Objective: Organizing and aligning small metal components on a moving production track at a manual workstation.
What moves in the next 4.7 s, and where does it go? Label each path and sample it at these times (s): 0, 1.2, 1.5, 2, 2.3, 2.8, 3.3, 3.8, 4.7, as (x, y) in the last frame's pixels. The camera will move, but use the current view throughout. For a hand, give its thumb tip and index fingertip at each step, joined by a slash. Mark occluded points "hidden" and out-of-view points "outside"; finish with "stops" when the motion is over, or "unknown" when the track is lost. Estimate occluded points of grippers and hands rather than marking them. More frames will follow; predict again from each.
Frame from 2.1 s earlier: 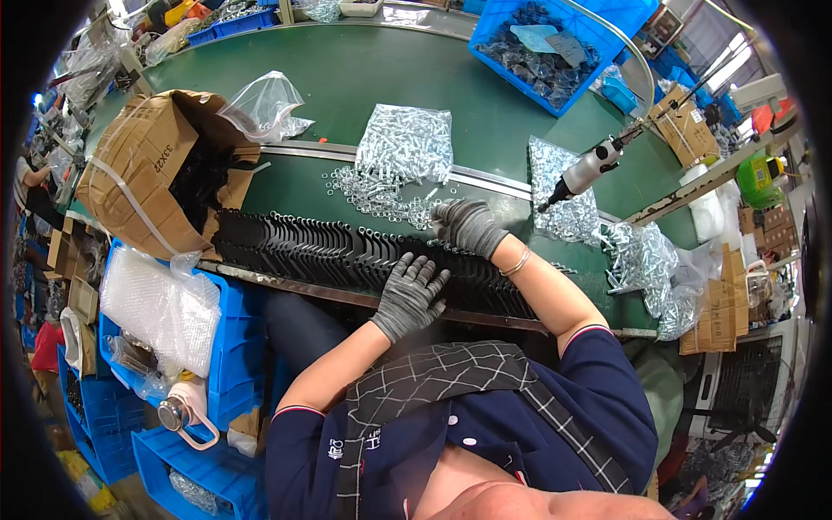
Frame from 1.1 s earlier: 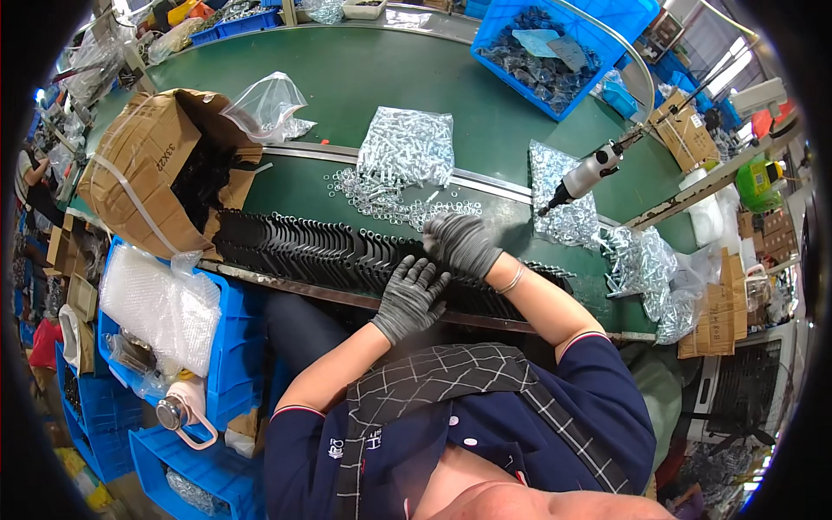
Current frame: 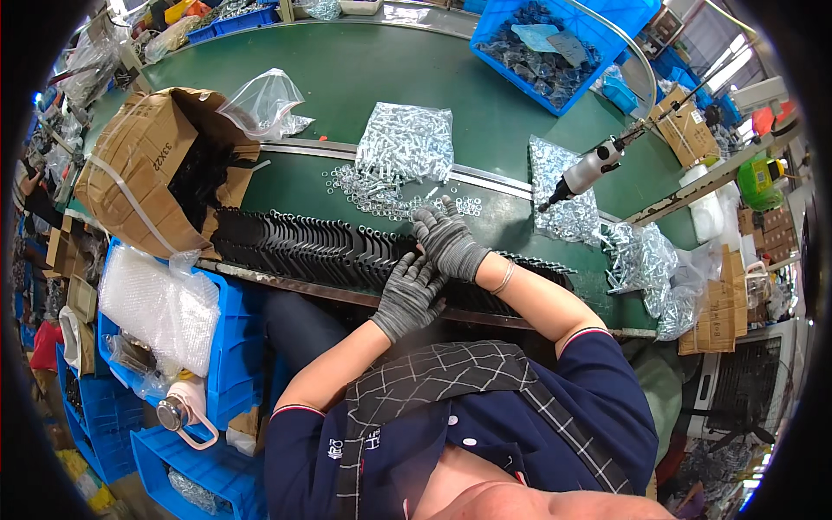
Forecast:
small silver screw: hidden (429, 188) (436, 216) (441, 218) (420, 232) (412, 242) hidden hidden hidden
right hand: (416, 247)/(417, 225) (433, 193)/(427, 185) (444, 221)/(440, 217) (452, 229)/(455, 223) (421, 229)/(424, 221) (411, 242)/(415, 233) (408, 246)/(410, 222) (405, 242)/(410, 220) (415, 191)/(415, 187)

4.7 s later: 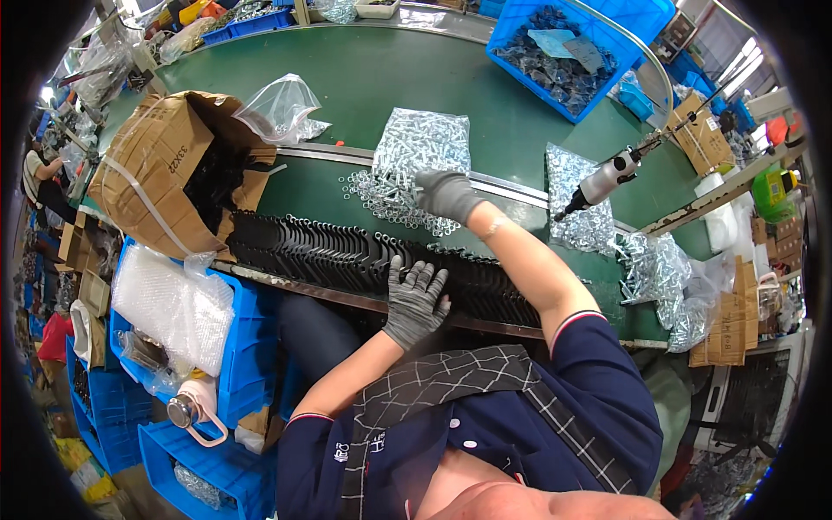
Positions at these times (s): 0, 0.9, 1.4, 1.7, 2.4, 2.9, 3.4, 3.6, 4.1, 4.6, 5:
small silver screw: (417, 190) (437, 223) (414, 250) (414, 252) (411, 250) (414, 250) hidden hidden hidden hidden hidden
right hand: (426, 199)/(427, 195) (444, 230)/(446, 226) (415, 251)/(417, 242) (409, 249)/(412, 231) (410, 254)/(415, 239) (415, 251)/(418, 241) (415, 251)/(416, 241) (414, 252)/(410, 242) (418, 249)/(418, 238) (418, 250)/(421, 229) (407, 248)/(412, 232)

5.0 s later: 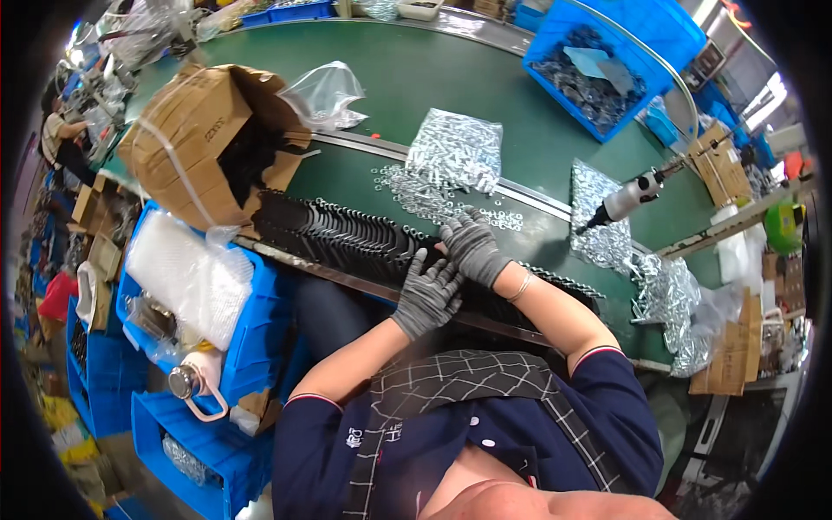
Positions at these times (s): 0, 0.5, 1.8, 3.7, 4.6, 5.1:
left hand: (459, 299)/(461, 274) (460, 302)/(463, 277) (447, 296)/(454, 276) (449, 298)/(454, 275) (444, 299)/(448, 277) (442, 295)/(445, 275)
right hand: (439, 246)/(446, 231) (442, 249)/(447, 233) (489, 240)/(486, 234) (434, 250)/(443, 233) (424, 247)/(431, 231) (417, 251)/(428, 232)

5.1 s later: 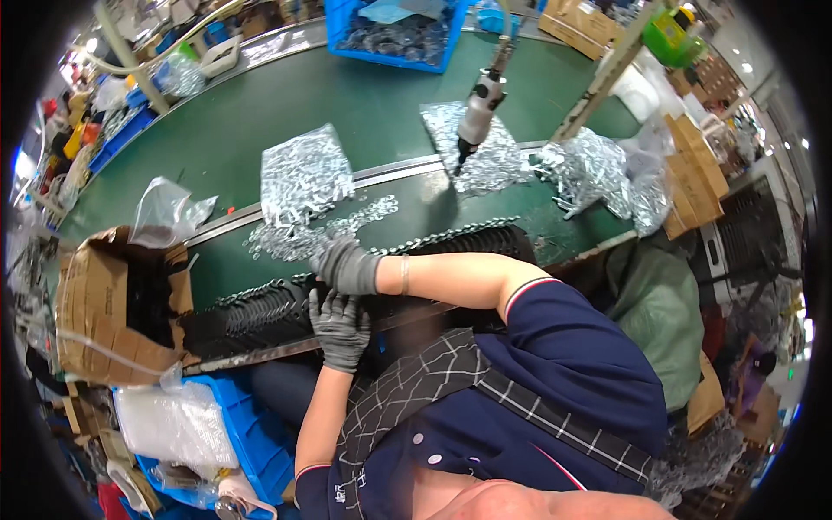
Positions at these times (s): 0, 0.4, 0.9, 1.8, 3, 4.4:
right hand: (323, 282)/(325, 259) (338, 278)/(333, 255) (331, 273)/(336, 255) (338, 196)/(345, 192) (372, 235)/(363, 234) (327, 275)/(324, 253)

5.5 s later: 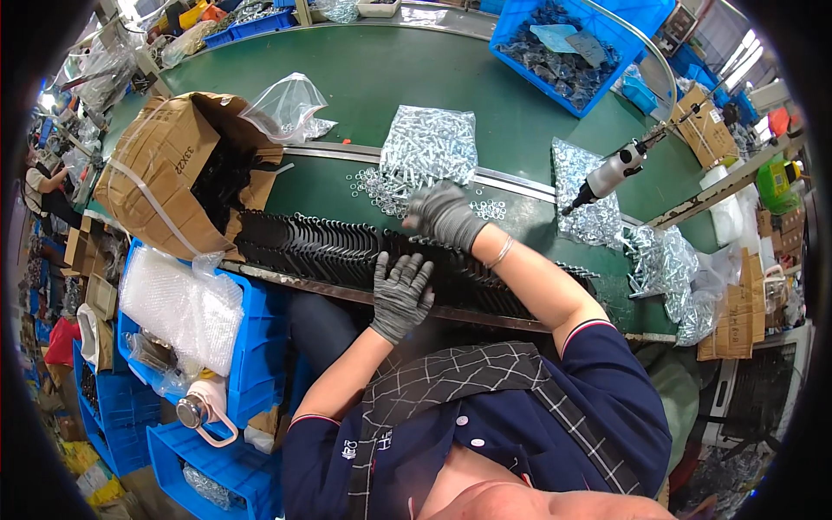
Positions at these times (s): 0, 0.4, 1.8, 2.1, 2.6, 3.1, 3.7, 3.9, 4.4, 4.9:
small silver screw: hidden (426, 182) (458, 221) (412, 234) (405, 241) (404, 242) hidden hidden hidden hidden
right hand: (413, 225)/(413, 210) (439, 189)/(433, 185) (474, 226)/(466, 222) (418, 233)/(416, 223) (406, 239)/(409, 230) (401, 244)/(405, 231) (404, 242)/(405, 227) (406, 240)/(404, 220) stops

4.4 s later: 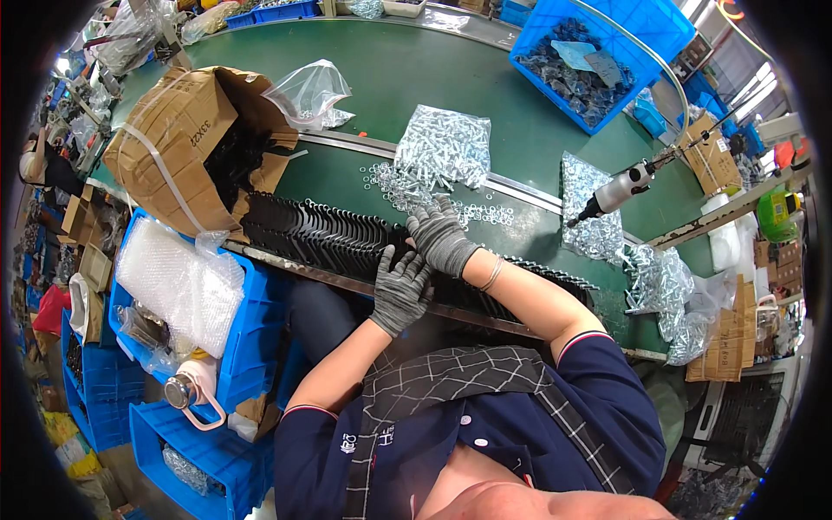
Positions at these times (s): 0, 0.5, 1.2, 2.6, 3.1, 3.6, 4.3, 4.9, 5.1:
right hand: (412, 242)/(412, 219) (407, 240)/(410, 219) (406, 239)/(413, 222) (470, 236)/(469, 228) (412, 234)/(415, 226) (401, 234)/(408, 224) (399, 235)/(405, 213) stops

